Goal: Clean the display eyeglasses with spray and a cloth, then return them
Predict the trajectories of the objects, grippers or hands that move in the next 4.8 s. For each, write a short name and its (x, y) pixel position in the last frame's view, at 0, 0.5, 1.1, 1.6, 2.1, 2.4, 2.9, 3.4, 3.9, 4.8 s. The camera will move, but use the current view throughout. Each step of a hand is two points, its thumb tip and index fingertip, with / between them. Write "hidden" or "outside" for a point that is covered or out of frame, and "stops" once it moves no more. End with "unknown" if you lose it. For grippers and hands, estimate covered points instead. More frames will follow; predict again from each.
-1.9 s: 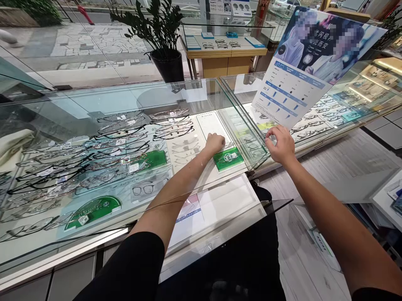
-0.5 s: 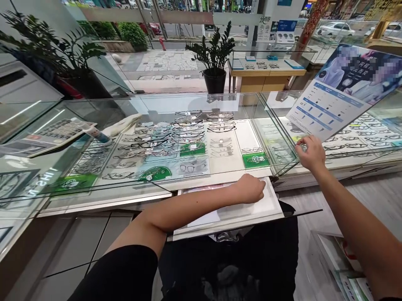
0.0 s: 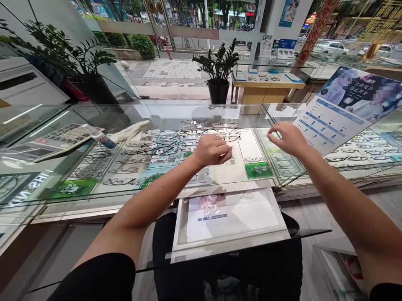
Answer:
bunch of thin dark-rimmed eyeglasses: (229, 136) (227, 136) (228, 135) (246, 154) (251, 197) (241, 172) (248, 150) (252, 148) stops
left hand: (232, 148)/(220, 155) (224, 137)/(223, 138) (226, 139)/(227, 139) (246, 155)/(244, 155) (246, 195)/(246, 200) (239, 166)/(239, 170) (244, 151)/(245, 154) (249, 148)/(250, 150) (251, 149)/(251, 151) (253, 149)/(249, 149)
right hand: (267, 134)/(268, 137) (284, 143)/(284, 144) (301, 157)/(300, 156) stops

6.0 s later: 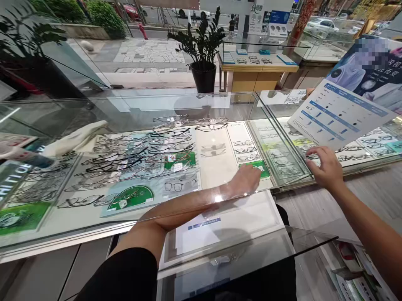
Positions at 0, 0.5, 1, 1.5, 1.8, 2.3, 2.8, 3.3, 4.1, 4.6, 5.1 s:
bunch of thin brownish metal eyeglasses: (211, 125) (211, 125) (212, 124) (214, 125) (214, 125) (213, 125) (214, 124) (216, 130) (234, 222) (226, 156) (237, 133)
left hand: (258, 179)/(256, 184) (244, 181)/(233, 188) (211, 121)/(208, 121) (209, 128)/(211, 125) (210, 129)/(210, 126) (209, 129)/(209, 127) (210, 129)/(212, 126) (214, 133)/(217, 131) (227, 224)/(227, 229) (221, 156)/(223, 158) (231, 133)/(234, 135)
right hand: (307, 159)/(306, 156) (307, 159)/(306, 156) (288, 141)/(285, 139) (279, 127)/(282, 123) (279, 127)/(280, 124) (275, 133)/(275, 124) (280, 153)/(276, 147) (279, 151)/(275, 146) (280, 151)/(276, 144) (279, 150)/(275, 145) (277, 152)/(276, 146)

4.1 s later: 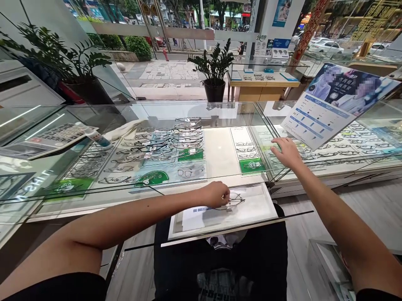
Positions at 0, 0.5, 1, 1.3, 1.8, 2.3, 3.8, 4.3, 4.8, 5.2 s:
bunch of thin brownish metal eyeglasses: (231, 200) (229, 152) (240, 134) (242, 136) (243, 137) (242, 138) (239, 137) stops
bunch of wire-rimmed eyeglasses: (188, 141) (188, 141) (188, 141) (188, 141) (188, 141) (188, 141) (188, 141) (188, 141) (185, 146) (190, 151)
left hand: (225, 200)/(225, 204) (225, 152)/(226, 155) (234, 135)/(237, 137) (239, 138)/(242, 139) (241, 138)/(242, 139) (249, 135)/(243, 139) (198, 202)/(183, 211) (111, 164)/(102, 176) (107, 164)/(101, 177) (105, 163)/(96, 177)
right hand: (271, 146)/(270, 142) (270, 145)/(269, 142) (268, 146)/(269, 143) (268, 147)/(269, 143) (269, 147)/(269, 143) (269, 147)/(269, 143) (269, 147)/(270, 146) (189, 155)/(188, 151) (190, 156)/(190, 154) (193, 157)/(195, 157)

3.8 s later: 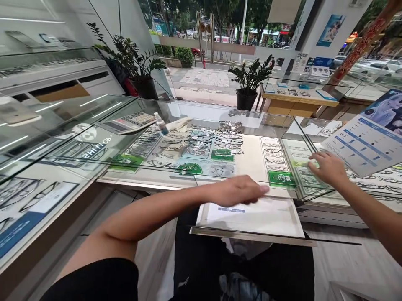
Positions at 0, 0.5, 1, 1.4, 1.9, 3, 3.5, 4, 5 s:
bunch of wire-rimmed eyeglasses: (229, 145) (229, 145) (224, 146) (228, 151) (246, 210) (250, 167) (250, 169) stops
left hand: (275, 191)/(243, 198) (169, 149)/(162, 157) (166, 148)/(161, 157) stops
right hand: (307, 162)/(307, 161) (231, 153)/(230, 150) (229, 154)/(229, 153) (233, 156)/(233, 157) (259, 214)/(258, 214) (253, 168)/(252, 169) (253, 172)/(252, 173) stops

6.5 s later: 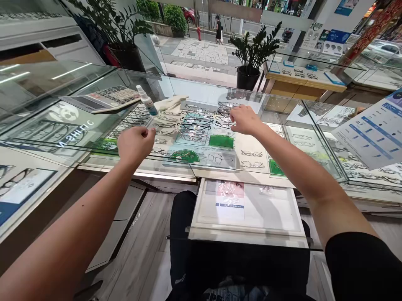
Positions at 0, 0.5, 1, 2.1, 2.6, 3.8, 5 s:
bunch of dark metal eyeglasses: (227, 120) (226, 125) (234, 180) (248, 139) (251, 137) (249, 143) (251, 145)
right hand: (231, 126)/(231, 122) (232, 127)/(231, 128) (247, 184)/(249, 181) (250, 140)/(248, 141) (253, 137)/(250, 137) (251, 146)/(249, 146) (253, 149)/(252, 150)

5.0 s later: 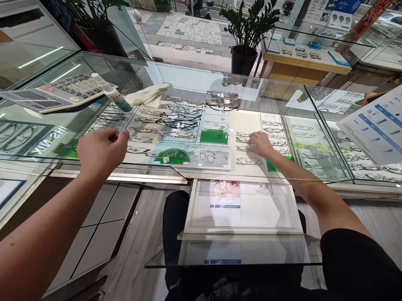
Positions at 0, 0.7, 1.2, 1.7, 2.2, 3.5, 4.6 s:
bunch of black-rimmed eyeglasses: (222, 100) (222, 100) (222, 100) (222, 100) (222, 100) (218, 102) (243, 152)
left hand: (125, 133)/(118, 146) (125, 133)/(116, 145) (125, 132)/(116, 145) (125, 133)/(115, 146) (125, 133)/(118, 146) (130, 130)/(128, 144) (128, 130)/(125, 144)
right hand: (249, 144)/(248, 145) (249, 149)/(248, 153) (248, 143)/(246, 146) (249, 145)/(246, 147) (234, 153)/(232, 154) (224, 109)/(225, 112) (245, 156)/(242, 157)

